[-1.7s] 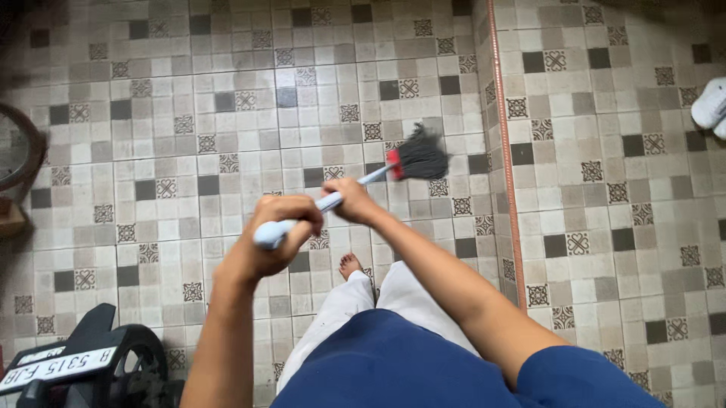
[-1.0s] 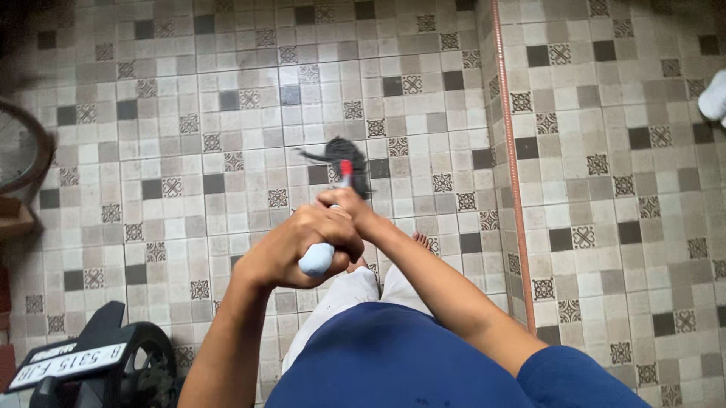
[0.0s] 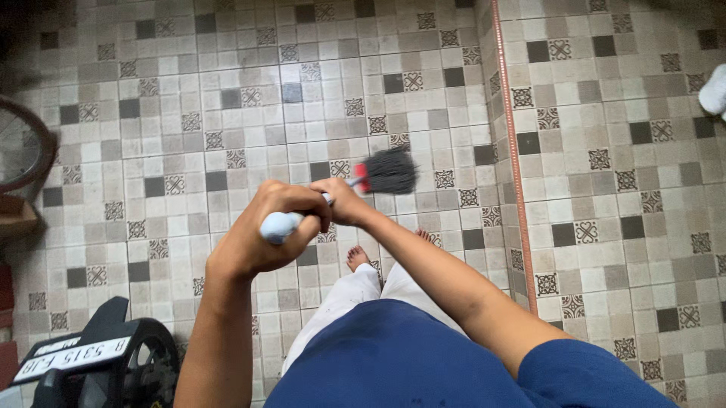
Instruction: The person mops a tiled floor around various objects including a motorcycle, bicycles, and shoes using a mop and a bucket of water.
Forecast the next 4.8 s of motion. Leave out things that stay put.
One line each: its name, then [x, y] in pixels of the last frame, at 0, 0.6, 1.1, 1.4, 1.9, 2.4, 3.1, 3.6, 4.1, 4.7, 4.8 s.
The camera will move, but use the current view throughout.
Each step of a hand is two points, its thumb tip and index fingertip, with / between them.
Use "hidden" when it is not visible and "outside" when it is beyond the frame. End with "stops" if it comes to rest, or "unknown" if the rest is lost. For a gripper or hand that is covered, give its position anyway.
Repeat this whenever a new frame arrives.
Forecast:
mop with light blue handle and gray strings: [352, 184] [362, 196] [437, 205] [351, 220] [309, 260] [481, 277] [337, 347] [374, 357] [482, 316] [327, 375] [326, 373]
left hand: [310, 221]/[324, 224] [348, 256]/[354, 255] [385, 261]/[393, 258] [298, 279]/[307, 281] [379, 305]/[382, 300] [471, 371]/[481, 373] outside outside [442, 397]/[454, 392] outside outside
right hand: [312, 214]/[315, 202] [337, 242]/[329, 221] [399, 223]/[406, 224] [313, 242]/[317, 234] [313, 258]/[322, 260] [442, 282]/[447, 279] [319, 346]/[318, 333] [342, 356]/[340, 355] [433, 304]/[438, 303] [331, 371]/[327, 355] [332, 369]/[331, 356]

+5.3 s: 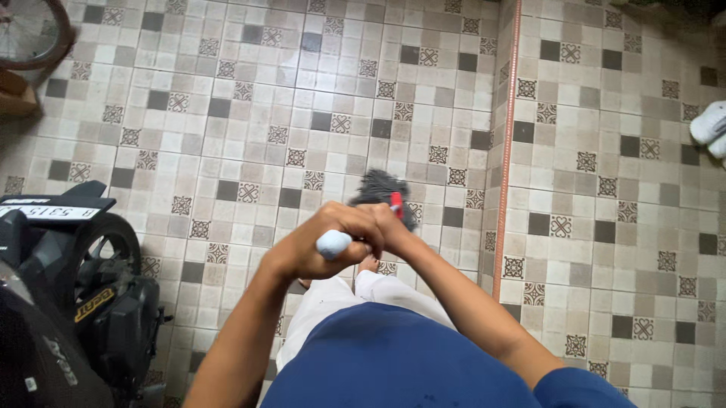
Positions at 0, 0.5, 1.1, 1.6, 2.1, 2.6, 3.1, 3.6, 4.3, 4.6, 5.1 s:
mop with light blue handle and gray strings: [390, 209] [419, 215] [284, 220] [367, 249] [417, 287] [262, 335] [306, 348] [420, 348] [250, 353] [314, 363] [405, 360]
left hand: [361, 253]/[370, 253] [362, 244]/[370, 244] [354, 263]/[359, 256] [351, 319]/[362, 319] [355, 345]/[362, 348] outside outside outside outside outside outside
right hand: [353, 233]/[353, 224] [381, 221]/[384, 222] [286, 224]/[297, 228] [337, 264]/[336, 265] [386, 289]/[388, 286] [237, 334]/[240, 323] [280, 343]/[284, 333] [384, 334]/[387, 333] [245, 343]/[247, 336] [288, 351]/[292, 336] [368, 341]/[380, 344]

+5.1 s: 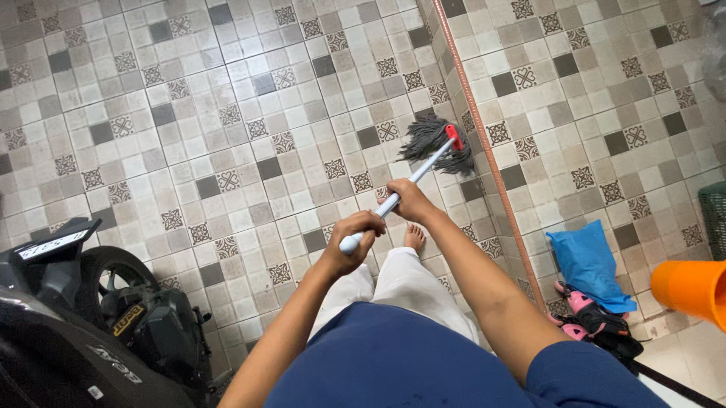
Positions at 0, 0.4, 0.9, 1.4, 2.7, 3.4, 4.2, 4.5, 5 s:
mop with light blue handle and gray strings: [414, 179] [340, 217] [300, 278] [479, 266] [458, 327] [399, 363] [473, 345] [527, 286] [625, 341]
left hand: [372, 233]/[383, 230] [264, 268]/[278, 271] [370, 318]/[378, 311] [474, 361]/[482, 359] outside outside outside [546, 393]/[551, 389] [636, 371]/[635, 368]
right hand: [381, 202]/[393, 201] [299, 235]/[301, 231] [312, 293]/[309, 284] [436, 278]/[442, 277] [413, 320]/[419, 317] [356, 363]/[361, 354] [416, 348]/[423, 340] [463, 279]/[470, 280] [537, 302]/[541, 302]

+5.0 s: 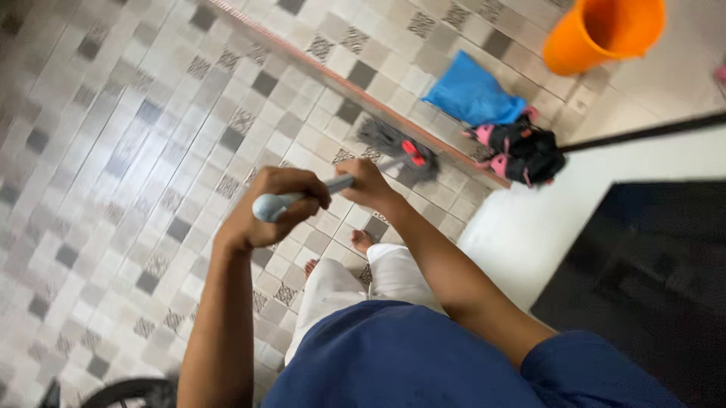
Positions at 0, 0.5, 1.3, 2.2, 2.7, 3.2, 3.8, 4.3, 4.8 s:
mop with light blue handle and gray strings: [381, 168] [392, 195] [313, 219] [252, 233] [349, 346] [307, 354] [160, 359] [253, 385] outside
left hand: [311, 206]/[318, 202] [307, 214]/[316, 214] [218, 275]/[229, 274] [245, 318]/[256, 316] outside outside outside outside outside
right hand: [341, 184]/[343, 182] [354, 202]/[355, 198] [283, 213]/[293, 216] [247, 236]/[248, 226] [318, 316]/[329, 320] [280, 313]/[282, 315] [162, 318]/[171, 318] [254, 333]/[254, 337] [215, 363]/[219, 361]

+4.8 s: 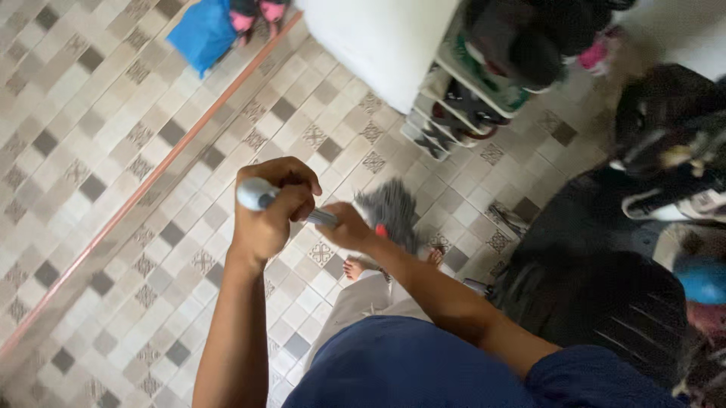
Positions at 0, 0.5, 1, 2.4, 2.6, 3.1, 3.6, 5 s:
mop with light blue handle and gray strings: [326, 219] [489, 191] [531, 162] [472, 200] [373, 262] outside outside outside
left hand: [301, 192]/[315, 194] [470, 223]/[484, 223] [527, 187]/[542, 178] [504, 182]/[510, 187] [382, 268]/[392, 264] outside outside outside
right hand: [317, 227]/[318, 226] [435, 207]/[442, 205] [471, 172]/[483, 179] [441, 203]/[439, 203] [355, 252]/[358, 252] outside outside outside

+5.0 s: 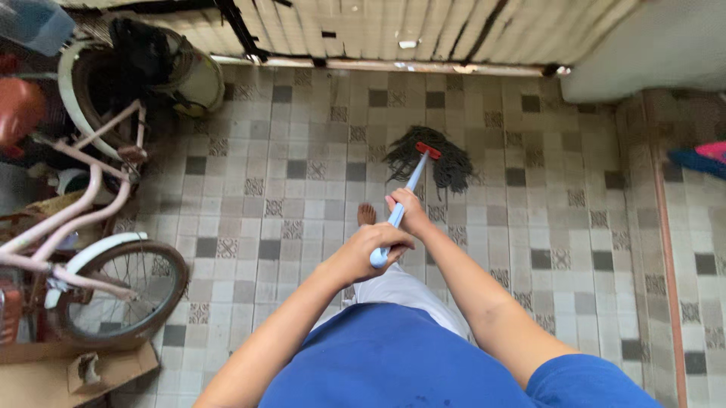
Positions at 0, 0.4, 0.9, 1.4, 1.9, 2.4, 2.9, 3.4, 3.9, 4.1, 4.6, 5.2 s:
mop with light blue handle and gray strings: [411, 186] [386, 77] outside outside outside outside outside outside outside outside outside outside
left hand: [402, 252]/[409, 245] [351, 85]/[359, 79] outside outside outside outside outside outside outside outside outside outside
right hand: [387, 199]/[395, 205] [364, 112]/[374, 118] [223, 39]/[222, 34] outside outside/[297, 6] outside outside/[324, 2] outside outside outside outside outside

